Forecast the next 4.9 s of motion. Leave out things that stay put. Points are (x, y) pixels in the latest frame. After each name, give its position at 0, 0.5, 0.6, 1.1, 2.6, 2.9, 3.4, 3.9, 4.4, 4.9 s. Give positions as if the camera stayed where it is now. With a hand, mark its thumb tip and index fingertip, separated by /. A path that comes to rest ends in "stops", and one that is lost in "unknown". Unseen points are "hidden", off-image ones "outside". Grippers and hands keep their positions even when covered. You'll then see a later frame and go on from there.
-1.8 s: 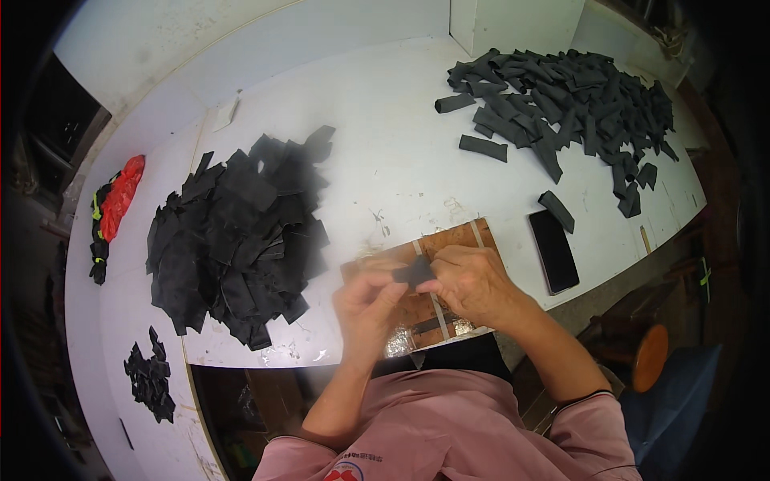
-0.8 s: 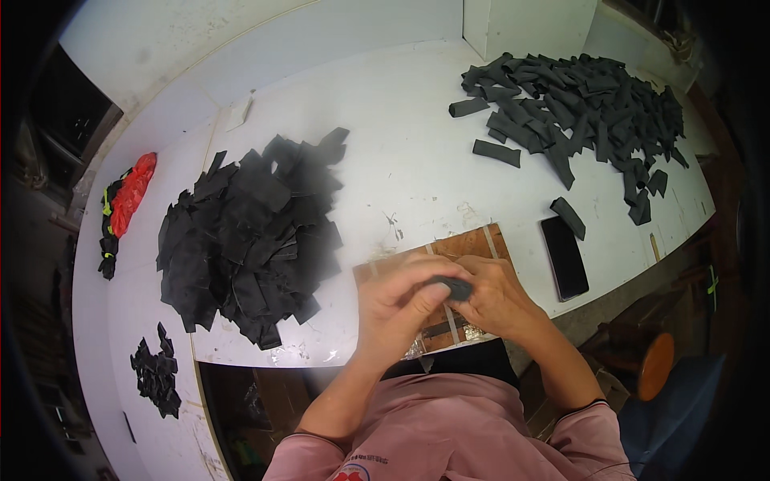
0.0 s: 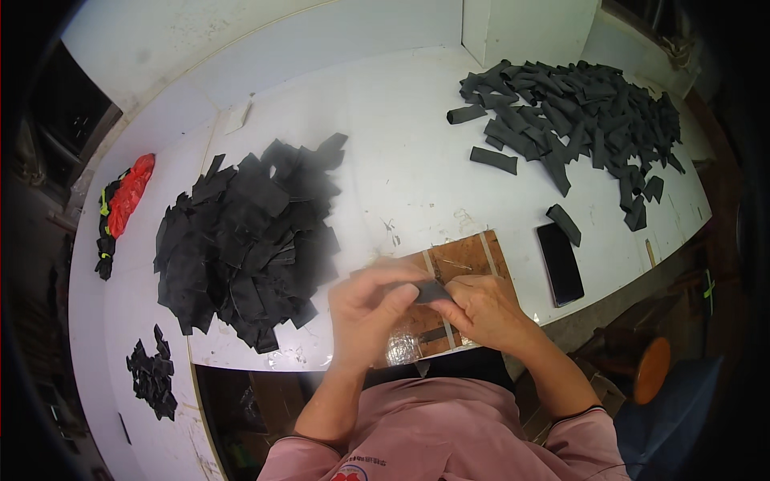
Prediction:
dark gray fabric sleeve: (427, 291) (451, 277) (453, 273) (508, 203) (475, 178) stops
bunch of black fabric pieces: hidden hidden hidden (292, 278) (388, 279) (384, 274) (388, 268) stops
dark gray fabric sleeve: hidden hidden hidden hidden hidden hidden hidden hidden (393, 305) (403, 334)
left hand: (403, 284)/(410, 270) (430, 287)/(435, 274) (438, 292)/(441, 276) (336, 291)/(320, 266) (335, 433)/(322, 428) (378, 325)/(385, 310) (387, 324)/(392, 309) (384, 321)/(390, 305) (381, 310)/(379, 310) (391, 338)/(396, 340)
right hand: (436, 307)/(449, 303) (442, 298)/(449, 293) (446, 300)/(447, 294) (474, 244)/(475, 253) (431, 340)/(435, 339) (435, 343)/(438, 340) (434, 342)/(438, 341) (432, 341)/(434, 340) (418, 336)/(419, 330) (411, 341)/(409, 332)

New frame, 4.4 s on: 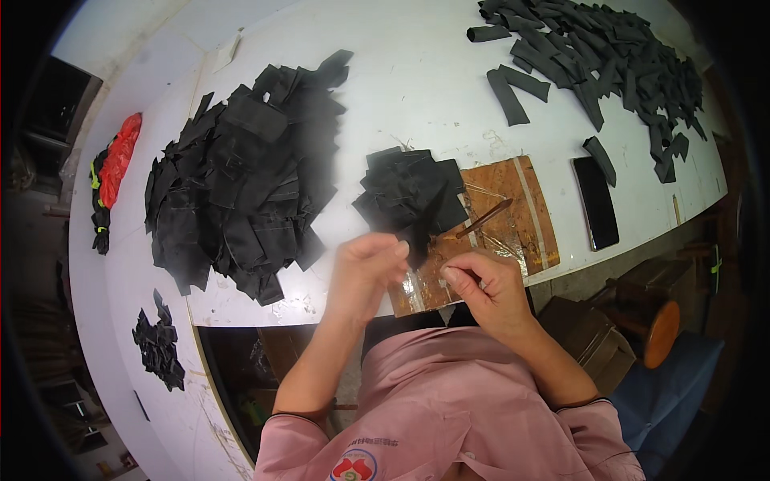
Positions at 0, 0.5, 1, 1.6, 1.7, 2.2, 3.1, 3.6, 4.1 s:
dark gray fabric sleeve: (417, 240) (434, 277) (446, 279) (445, 285) (441, 279) (433, 286) (452, 317) (490, 273) (467, 227)
left hand: (402, 248)/(400, 248) (419, 283)/(425, 284) (422, 285)/(429, 273) (425, 290)/(430, 288) (424, 287)/(427, 286) (425, 291)/(424, 284) (424, 331)/(455, 286) (470, 267)/(459, 248) (434, 205)/(464, 181)
right hand: (449, 279)/(450, 272) (445, 286)/(442, 276) (440, 293)/(439, 270) (453, 293)/(453, 280) (454, 293)/(453, 281) (442, 291)/(442, 285) (462, 293)/(453, 293) (507, 250)/(511, 256) (486, 196)/(486, 218)

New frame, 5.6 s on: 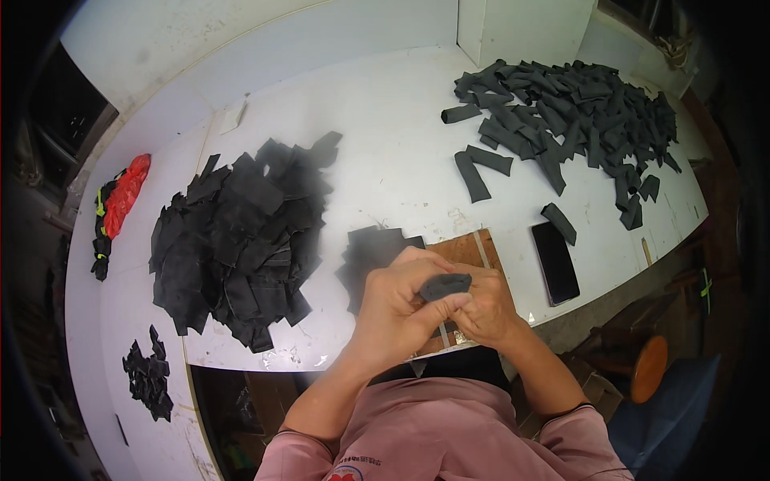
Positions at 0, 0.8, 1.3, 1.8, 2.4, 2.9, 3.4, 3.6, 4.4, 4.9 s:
dark gray fabric sleeve: (444, 286) (439, 286) (409, 287) (426, 292) (413, 290) (413, 286) (438, 284) (411, 280) (420, 345) (431, 360)
left hand: (457, 293)/(454, 277) (439, 286)/(441, 275) (369, 273)/(384, 266) (413, 291)/(413, 274) (399, 284)/(406, 273) (406, 285)/(409, 260) (441, 283)/(450, 277) (351, 278)/(374, 268) (374, 350)/(364, 341) (425, 354)/(429, 353)
right hand: (442, 298)/(442, 291) (430, 300)/(435, 296) (417, 305)/(443, 300) (418, 307)/(436, 297) (413, 305)/(434, 302) (417, 307)/(438, 298) (427, 305)/(435, 297) (422, 301)/(438, 274) (412, 364)/(417, 336) (434, 351)/(442, 351)

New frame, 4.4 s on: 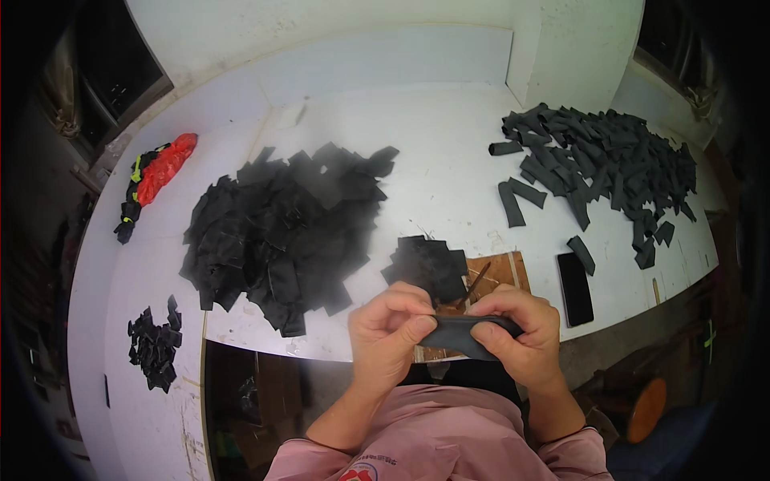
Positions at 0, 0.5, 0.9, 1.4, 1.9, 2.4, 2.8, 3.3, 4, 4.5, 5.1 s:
dark gray fabric sleeve: (463, 334) (462, 359) (520, 185) stops
dark gray fabric sleeve: hidden hidden hidden hidden (410, 240) (431, 328) (440, 332) (434, 331) (427, 330) (448, 351) (467, 317)
left hand: (436, 324)/(430, 314) (464, 346)/(467, 347) (430, 249)/(423, 245) (433, 259)/(426, 256) (388, 249)/(385, 252) (394, 334)/(396, 333) (425, 338)/(425, 339) (431, 348)/(429, 349) (420, 335)/(420, 319) (435, 359)/(451, 322) (462, 324)/(456, 313)
right hand: (466, 339)/(475, 314) (471, 345)/(478, 344) (556, 219)/(562, 208) (471, 329)/(465, 331) (448, 344)/(445, 345) (425, 327)/(431, 326) (451, 338)/(450, 331) (438, 350)/(443, 340) (439, 337)/(435, 347) (457, 328)/(454, 333) (471, 322)/(478, 318)

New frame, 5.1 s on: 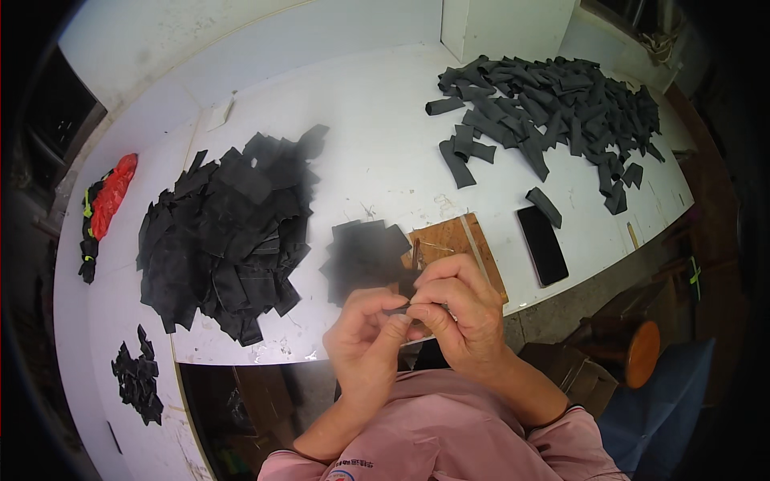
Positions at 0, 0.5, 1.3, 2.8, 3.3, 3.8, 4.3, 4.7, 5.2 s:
dark gray fabric sleeve: (409, 303) (454, 324) (419, 256) (425, 259) (397, 265) (396, 257) (421, 246) (415, 262) (409, 259)
left hand: (405, 311)/(396, 300) (403, 299)/(420, 271) (405, 262)/(405, 236) (425, 256)/(428, 245) (361, 245)/(378, 244) (374, 253)/(365, 220) (421, 257)/(404, 237) (399, 249)/(399, 235) (392, 235)/(391, 231)
right hand: (415, 308)/(421, 303) (441, 263)/(450, 273) (425, 243)/(424, 250) (414, 274)/(414, 264) (409, 280)/(429, 273) (410, 281)/(421, 261) (411, 289)/(424, 264) (439, 260)/(439, 228) (419, 248)/(428, 239)

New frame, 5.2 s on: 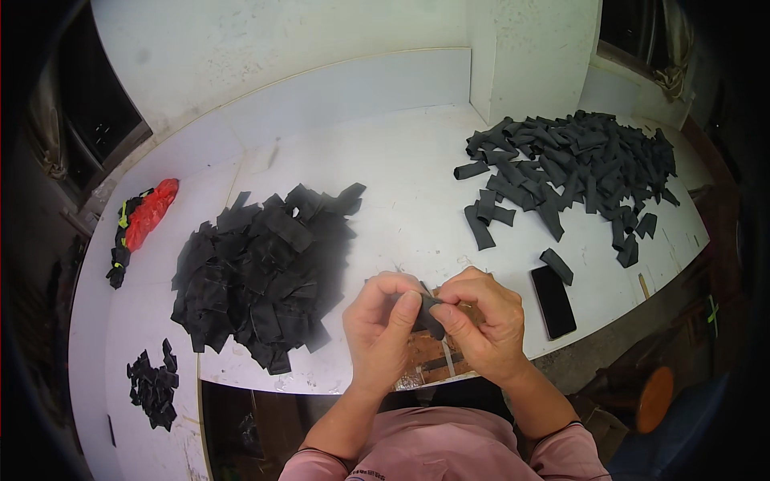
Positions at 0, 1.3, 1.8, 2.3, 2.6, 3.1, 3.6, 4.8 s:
dark gray fabric sleeve: (430, 315) (495, 237) stops
dark gray fabric sleeve: hidden hidden (396, 286) (417, 357) (422, 372) (417, 367) (412, 367) (423, 317)
left hand: (417, 298)/(417, 295) (395, 306)/(391, 304) (380, 297)/(375, 296) (394, 363)/(386, 353) (410, 369)/(407, 370) (409, 375)/(407, 374) (408, 375)/(400, 360) (399, 301)/(425, 285)
right hand: (437, 309)/(444, 303) (493, 280)/(491, 274) (426, 369)/(428, 368) (416, 364)/(423, 359) (426, 371)/(428, 366) (423, 382)/(426, 371) (425, 370)/(424, 363) (444, 291)/(446, 307)

